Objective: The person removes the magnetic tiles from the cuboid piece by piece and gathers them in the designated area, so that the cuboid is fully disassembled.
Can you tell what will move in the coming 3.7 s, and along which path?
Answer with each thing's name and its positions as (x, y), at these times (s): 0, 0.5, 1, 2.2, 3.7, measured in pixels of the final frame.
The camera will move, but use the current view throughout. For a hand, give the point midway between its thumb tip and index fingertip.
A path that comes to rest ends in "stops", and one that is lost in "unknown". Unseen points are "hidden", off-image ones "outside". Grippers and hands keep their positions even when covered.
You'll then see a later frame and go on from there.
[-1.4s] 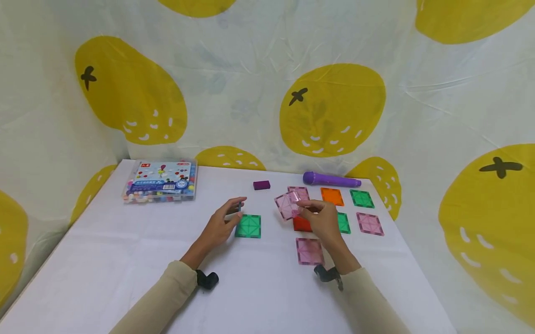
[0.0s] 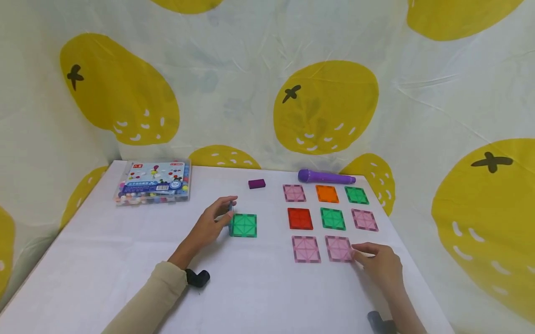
light blue square magnetic tile: (231, 215) (222, 221) (219, 223) (232, 226) (269, 246)
green square magnetic tile: (244, 225) (244, 225) (244, 225) (262, 226) (369, 245)
left hand: (240, 206) (225, 208) (226, 221) (242, 231) (280, 248)
right hand: (358, 250) (313, 234) (258, 228) (266, 231) (375, 252)

